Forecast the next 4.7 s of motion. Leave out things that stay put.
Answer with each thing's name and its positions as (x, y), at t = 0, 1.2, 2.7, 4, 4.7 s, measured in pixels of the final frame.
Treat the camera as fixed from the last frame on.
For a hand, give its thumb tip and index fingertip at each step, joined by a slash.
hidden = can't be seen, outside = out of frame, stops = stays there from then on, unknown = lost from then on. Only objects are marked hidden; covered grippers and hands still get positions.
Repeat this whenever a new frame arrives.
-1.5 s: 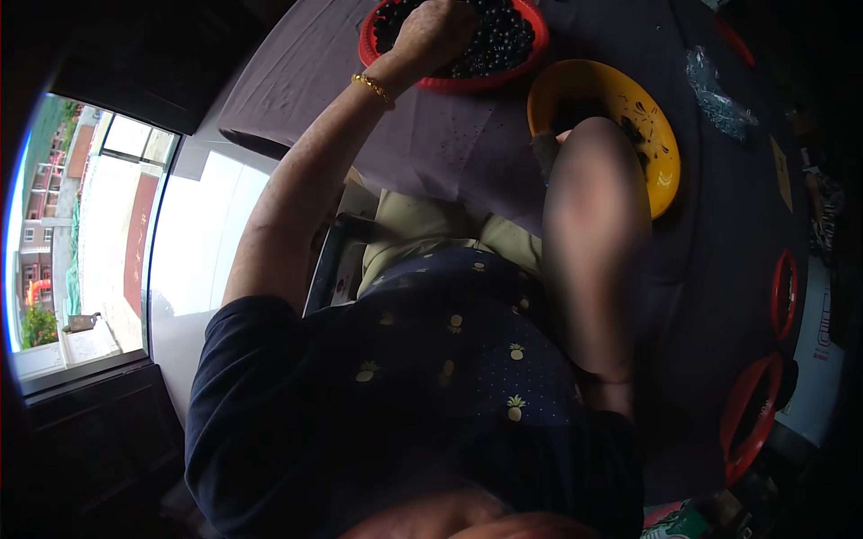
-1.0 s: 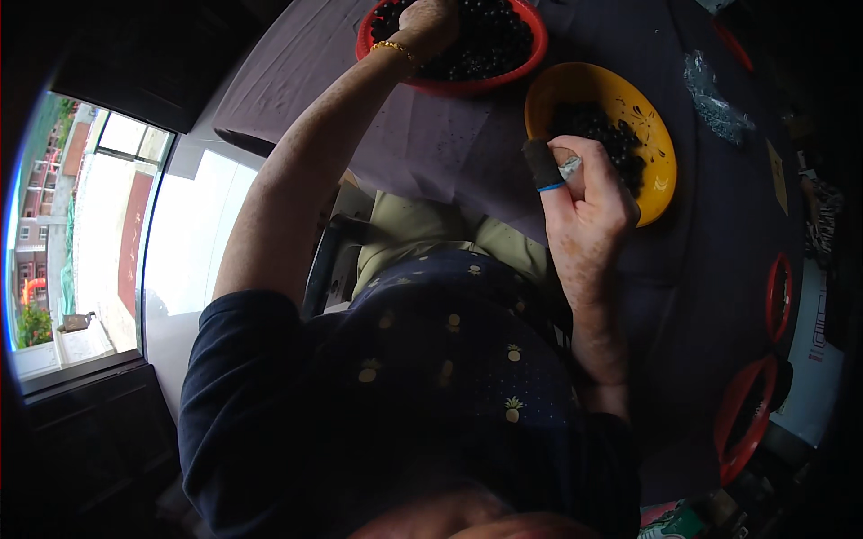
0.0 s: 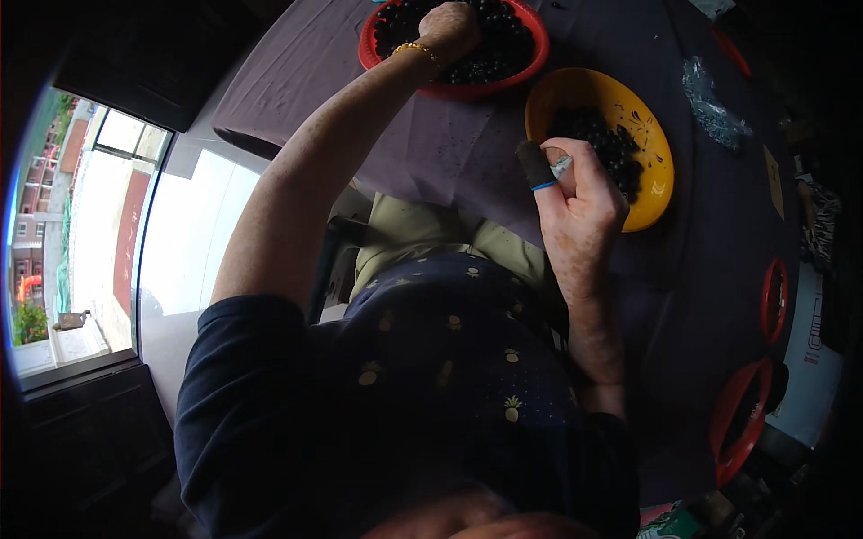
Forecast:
small round black fruit: hidden (522, 136) (529, 149) (503, 144) (515, 152)
left hand: (461, 23)/(455, 27) (506, 143)/(526, 121) (511, 158)/(530, 135) (484, 134)/(522, 135) (498, 154)/(525, 145)
right hand: (540, 165)/(543, 146) (523, 159)/(540, 152) (535, 157)/(541, 158) (506, 172)/(536, 167) (503, 171)/(539, 177)

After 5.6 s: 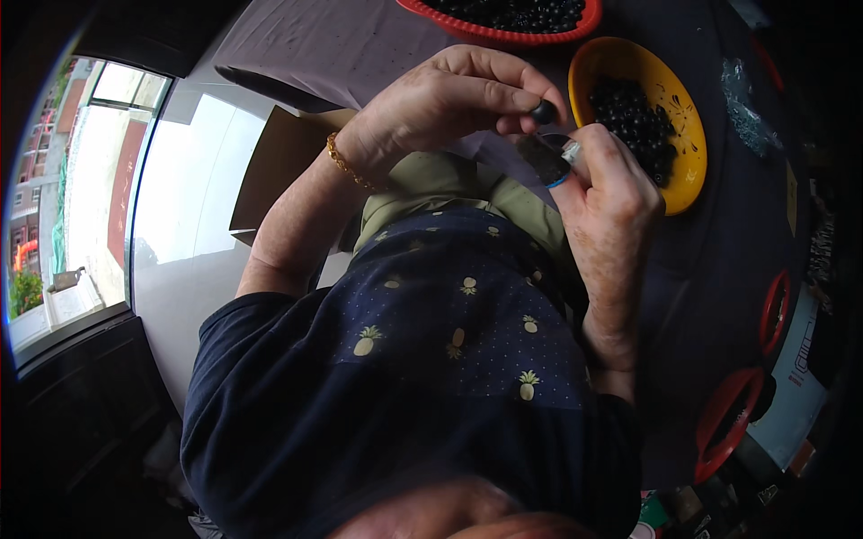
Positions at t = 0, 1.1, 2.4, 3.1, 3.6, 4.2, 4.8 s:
small knife with taped handle: (570, 151) (556, 150) hidden hidden hidden (584, 170) (563, 149)
small round black fruit: (543, 112) (541, 92) (577, 100) (573, 105) (571, 109) (540, 102) (548, 91)
left hand: (527, 97)/(559, 107) (523, 75)/(553, 84) (562, 103)/(582, 94) (561, 110)/(582, 103) (556, 108)/(577, 107) (529, 87)/(554, 106) (536, 76)/(561, 86)
right hand: (544, 157)/(572, 156) (567, 150)/(553, 87) (557, 130)/(593, 135) (555, 131)/(590, 139) (550, 132)/(589, 149) (547, 151)/(574, 137) (559, 143)/(568, 92)

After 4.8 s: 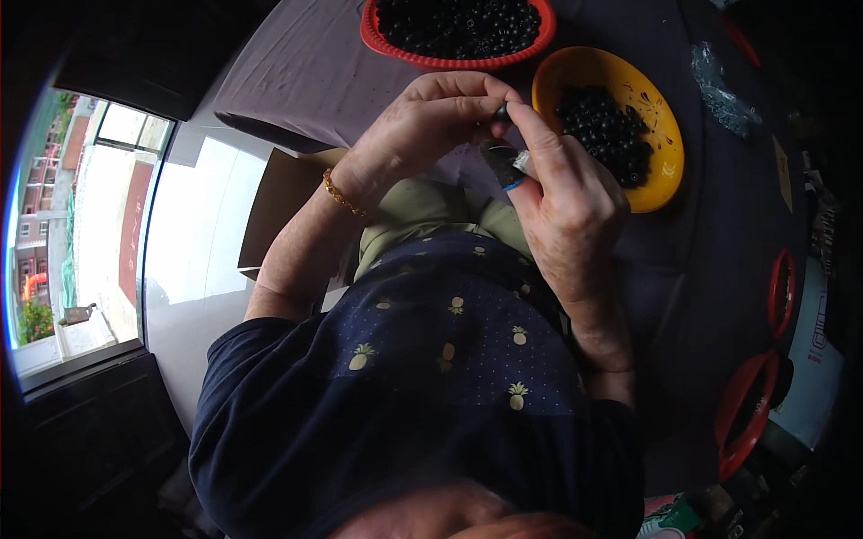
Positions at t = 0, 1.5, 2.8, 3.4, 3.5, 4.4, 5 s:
small knife with taped handle: (523, 162) (586, 157) (546, 133) (546, 136) (545, 137) (518, 168) (548, 162)
small round black fruit: hidden hidden (508, 117) (513, 121) (512, 122) (489, 156) (487, 138)
left hand: (488, 99)/(516, 103) (468, 14)/(469, 15) (500, 129)/(514, 106) (503, 137)/(516, 110) (500, 137)/(512, 112) (470, 139)/(503, 152) (465, 129)/(506, 135)
right hand: (522, 157)/(517, 108) (558, 150)/(575, 134) (502, 141)/(534, 138) (499, 141)/(537, 150) (499, 141)/(536, 149) (476, 186)/(517, 169) (513, 158)/(521, 139)

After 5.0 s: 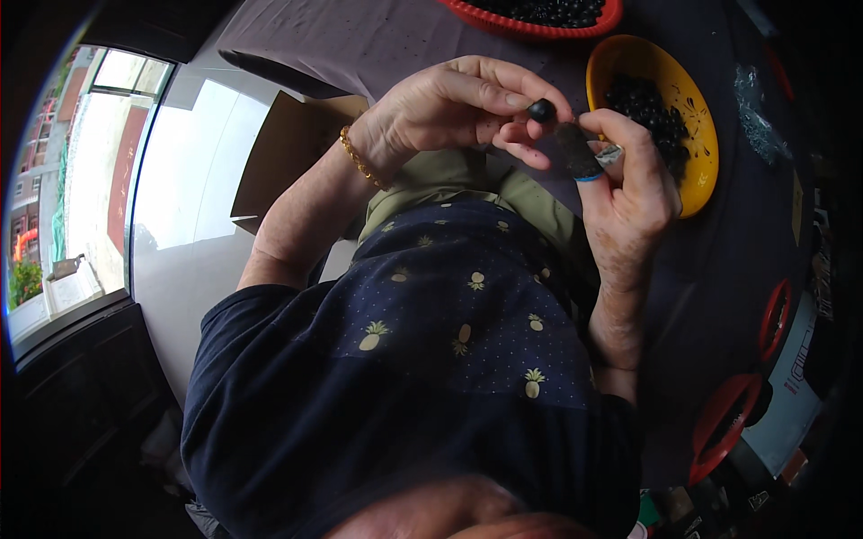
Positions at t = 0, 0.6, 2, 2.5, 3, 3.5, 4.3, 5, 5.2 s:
small knife with taped handle: (605, 154) (618, 158) (637, 140) (615, 128) (611, 109) (613, 121) (616, 126) (573, 142) (572, 147)
small round black fruit: (541, 110) (604, 80) hidden hidden hidden hidden hidden hidden hidden
small round black fruit: hidden hidden hidden (537, 22) (571, 83) (584, 94) (588, 101) (550, 121) (544, 123)
left hand: (518, 96)/(562, 113) (600, 84)/(612, 79) outside (518, 10)/(548, 5) (554, 78)/(578, 71) (575, 106)/(592, 86) (577, 111)/(592, 95) (537, 102)/(562, 116) (529, 94)/(557, 116)
right hand: (565, 140)/(583, 122) (597, 134)/(616, 105) (609, 122)/(625, 107) (592, 133)/(601, 100) (582, 112)/(590, 102) (566, 117)/(595, 125) (565, 121)/(598, 127) (529, 140)/(571, 140) (533, 147)/(574, 145)

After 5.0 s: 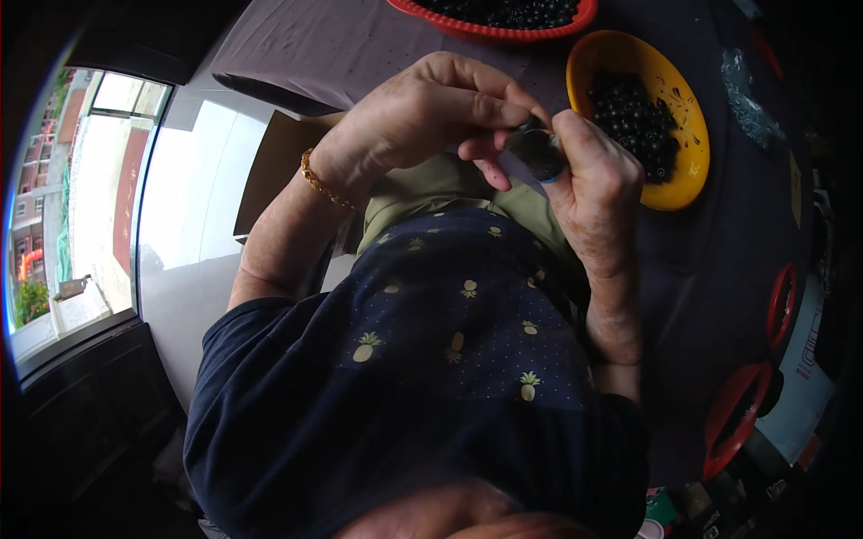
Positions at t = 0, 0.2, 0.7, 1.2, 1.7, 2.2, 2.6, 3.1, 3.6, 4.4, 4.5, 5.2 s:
small knife with taped handle: (556, 141) (555, 147) (551, 146) (546, 145) (614, 161) (638, 149) (629, 136) (607, 124) (585, 112) (593, 118) (594, 119) (559, 135)
small round black fruit: (530, 124) (525, 126) (512, 94) (523, 100) hidden hidden hidden hidden hidden hidden hidden hidden
small round black fruit: hidden hidden hidden hidden hidden hidden hidden (488, 19) (547, 80) (562, 98) (563, 98) (545, 106)
left hand: (514, 106)/(541, 118) (508, 100)/(538, 119) (489, 80)/(534, 99) (507, 76)/(540, 90) (635, 96)/(652, 84) outside outside (468, 10)/(491, 8) (524, 69)/(553, 66) (554, 108)/(569, 86) (555, 108)/(571, 86) (537, 96)/(557, 104)
right hand: (513, 144)/(553, 140) (518, 150)/(556, 145) (591, 129)/(583, 88) (547, 138)/(538, 86) (595, 140)/(605, 116) (614, 129)/(626, 111) (604, 123)/(617, 105) (562, 120)/(568, 99) (544, 113)/(574, 110) (551, 116)/(581, 129) (550, 118)/(580, 131) (534, 126)/(569, 126)

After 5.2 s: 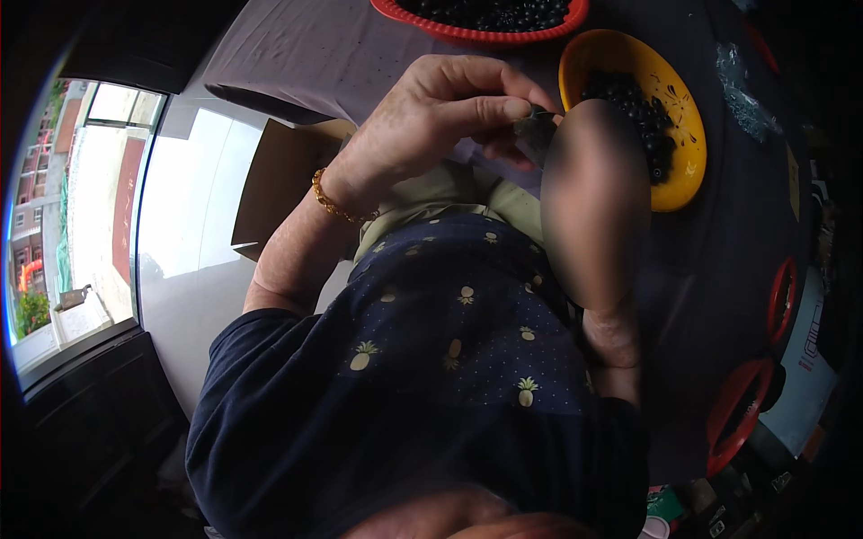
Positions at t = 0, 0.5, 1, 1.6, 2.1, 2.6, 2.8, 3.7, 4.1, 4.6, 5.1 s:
small knife with taped handle: (552, 140) (529, 151) (536, 155) (547, 161) (605, 155) (656, 153) (641, 144) (607, 117) (592, 105) stops
small round black fruit: (537, 112) (502, 138) (494, 103) (523, 92) hidden hidden hidden hidden hidden hidden hidden
small round black fruit: hidden hidden hidden hidden hidden hidden hidden hidden (545, 61) (551, 82) (553, 86)
left hand: (528, 102)/(550, 109) (494, 117)/(518, 139) (474, 85)/(515, 108) (502, 75)/(544, 85) (604, 103)/(621, 92) outside outside outside (524, 53)/(554, 54) (535, 84)/(558, 69) (542, 101)/(556, 75)
right hand: (527, 132)/(563, 131) (519, 159)/(538, 147) (582, 134)/(581, 102) (547, 140)/(543, 94) (626, 142)/(632, 99) (641, 141)/(648, 105) (626, 146)/(636, 104) (609, 142)/(605, 99) (552, 108)/(578, 98) (532, 108)/(572, 123) (533, 109)/(574, 127)

